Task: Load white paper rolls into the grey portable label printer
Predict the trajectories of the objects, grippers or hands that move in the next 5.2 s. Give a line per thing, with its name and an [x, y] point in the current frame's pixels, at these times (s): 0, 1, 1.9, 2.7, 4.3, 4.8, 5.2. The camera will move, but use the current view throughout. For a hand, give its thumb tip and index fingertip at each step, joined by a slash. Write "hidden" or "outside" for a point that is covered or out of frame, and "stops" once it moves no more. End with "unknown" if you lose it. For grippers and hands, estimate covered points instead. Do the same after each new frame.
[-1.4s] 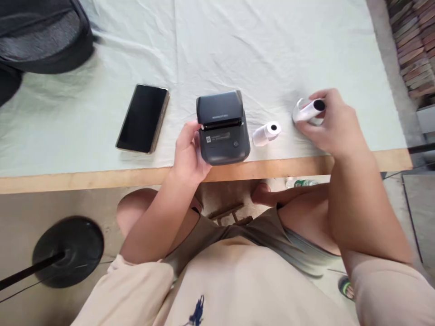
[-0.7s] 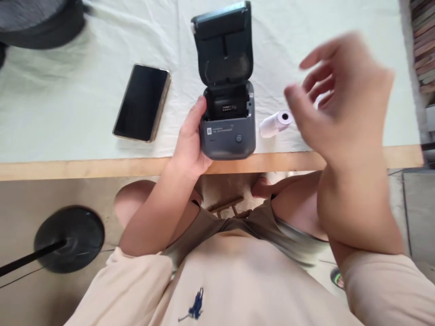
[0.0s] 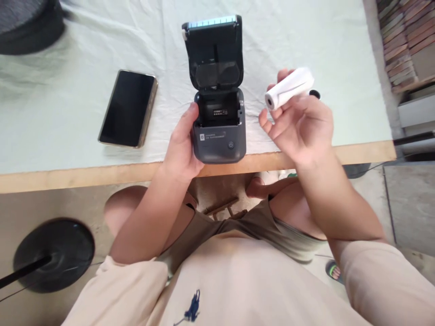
grey portable label printer: [220, 125] [227, 134] [227, 133] [231, 132] [223, 127] [223, 125] [222, 123]
white paper roll with narrow core: [289, 89] [236, 120] [228, 129] [233, 148] [267, 122] [270, 125] [270, 125]
white paper roll with wide black core: [313, 96] [313, 96] [313, 96] [313, 96] [313, 96] [317, 91] [342, 62]
left hand: [195, 100]/[218, 101] [218, 113]/[216, 103] [232, 138]/[218, 104] [211, 120]/[216, 107] [207, 112]/[214, 107] stops
right hand: [283, 100]/[282, 78] [245, 129]/[232, 117] [267, 91]/[279, 47] [237, 136]/[234, 102] [255, 134]/[264, 111] [296, 102]/[325, 65] [320, 81]/[341, 43]

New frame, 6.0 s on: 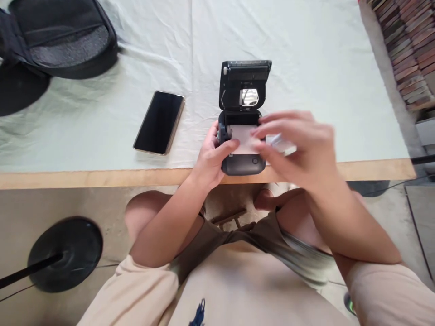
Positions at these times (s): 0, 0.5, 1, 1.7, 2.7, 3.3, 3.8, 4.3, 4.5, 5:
white paper roll with narrow core: [279, 142] [279, 142] [279, 142] [279, 142] [279, 142] [279, 142] [287, 129] [253, 132] [259, 132] [258, 136]
white paper roll with wide black core: [243, 138] [252, 156] [253, 157] [249, 137] [359, 102] [326, 122] stops
left hand: [242, 134]/[233, 124] [236, 137]/[235, 121] [224, 134]/[232, 120] [224, 131]/[230, 123] [233, 128]/[241, 124] [234, 128]/[242, 122] [237, 128]/[243, 126] [239, 134]/[241, 118] stops
right hand: [253, 142]/[253, 138] [258, 132]/[256, 108] [259, 129]/[266, 116] [274, 123]/[280, 109] [342, 94]/[341, 77] [316, 129]/[323, 105] [277, 137]/[292, 109] [266, 142]/[251, 131] [262, 139]/[255, 131] [264, 135]/[254, 133]

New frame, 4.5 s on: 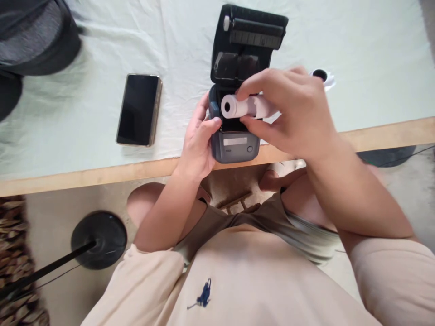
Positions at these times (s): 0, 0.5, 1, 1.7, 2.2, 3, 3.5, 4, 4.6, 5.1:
white paper roll with narrow core: [243, 107] [241, 111] [238, 124] [237, 139] [236, 111] [298, 62] [271, 105] stops
white paper roll with wide black core: [322, 79] [322, 79] [322, 79] [322, 79] [322, 79] [322, 79] [322, 79] [309, 70] [226, 121] [234, 127]
left hand: [220, 114]/[220, 91] [219, 112]/[219, 92] [236, 133]/[219, 95] [211, 113]/[212, 91] [209, 107]/[211, 82] [216, 114]/[219, 99] [215, 109]/[221, 99] [221, 113]/[222, 95] [220, 118]/[216, 97] [238, 142]/[210, 90]
right hand: [247, 115]/[237, 105] [247, 109]/[235, 108] [268, 72]/[287, 16] [243, 121]/[230, 85] [270, 68]/[276, 81] [288, 90]/[287, 52] [271, 115]/[277, 80] [285, 94]/[327, 35] [238, 124]/[229, 123] unknown

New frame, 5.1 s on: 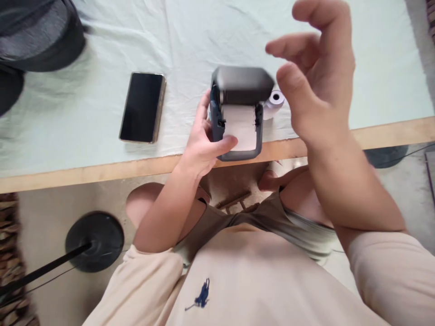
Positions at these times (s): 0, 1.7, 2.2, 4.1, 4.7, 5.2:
grey portable label printer: [237, 120] [242, 130] [234, 122] [237, 125] [236, 124] [239, 122]
white paper roll with narrow core: [273, 103] [273, 103] [273, 103] [240, 123] [239, 144] [239, 141]
white paper roll with wide black core: [239, 122] [251, 124] [306, 77] hidden [303, 81] [303, 81]
left hand: [242, 138]/[213, 88] [233, 120]/[226, 93] [216, 109]/[221, 93] [239, 136]/[217, 90] [209, 110]/[216, 91] [217, 114]/[218, 88]

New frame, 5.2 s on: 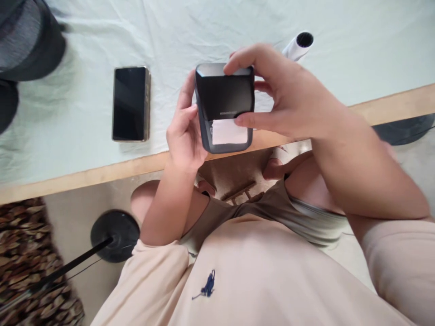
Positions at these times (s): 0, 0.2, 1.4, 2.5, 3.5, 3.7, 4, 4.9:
white paper roll with narrow core: [229, 130] [226, 102] [272, 59] [253, 85] stops
white paper roll with wide black core: [298, 48] hidden hidden [306, 8] [220, 108] [230, 130] [226, 130] [221, 96]
left hand: [201, 102]/[198, 72] [192, 98]/[197, 74] [194, 94]/[200, 87] [203, 93]/[204, 79] [217, 107]/[202, 81] [225, 122]/[201, 79] [196, 100]/[200, 80] [197, 99]/[202, 93]
right hand: [239, 119]/[223, 82] [243, 74]/[243, 61] [252, 92]/[258, 60] [267, 60]/outside [238, 63]/[229, 36] [235, 59]/outside [219, 105]/[208, 88] [237, 39]/[233, 42]

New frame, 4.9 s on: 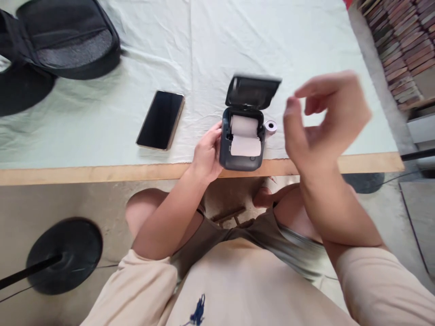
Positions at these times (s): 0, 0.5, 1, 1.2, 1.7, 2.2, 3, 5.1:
white paper roll with narrow core: [270, 129] [270, 129] [270, 129] [270, 129] [268, 127] [274, 114] [252, 143] hidden
white paper roll with wide black core: [245, 130] [250, 140] [341, 87] [319, 103] [299, 112] hidden hidden hidden
left hand: [225, 128]/[232, 125] [232, 129]/[239, 126] [233, 123]/[237, 124] [227, 122]/[230, 125] [227, 121]/[230, 125] [237, 125]/[237, 121] [252, 148]/[239, 122] [238, 130]/[243, 122]
right hand: [280, 109]/[275, 108] [253, 138]/[247, 133] [323, 96]/[327, 76] [297, 114]/[306, 103] [256, 133]/[258, 119] [270, 126]/[275, 94] [280, 102]/[306, 59] unknown

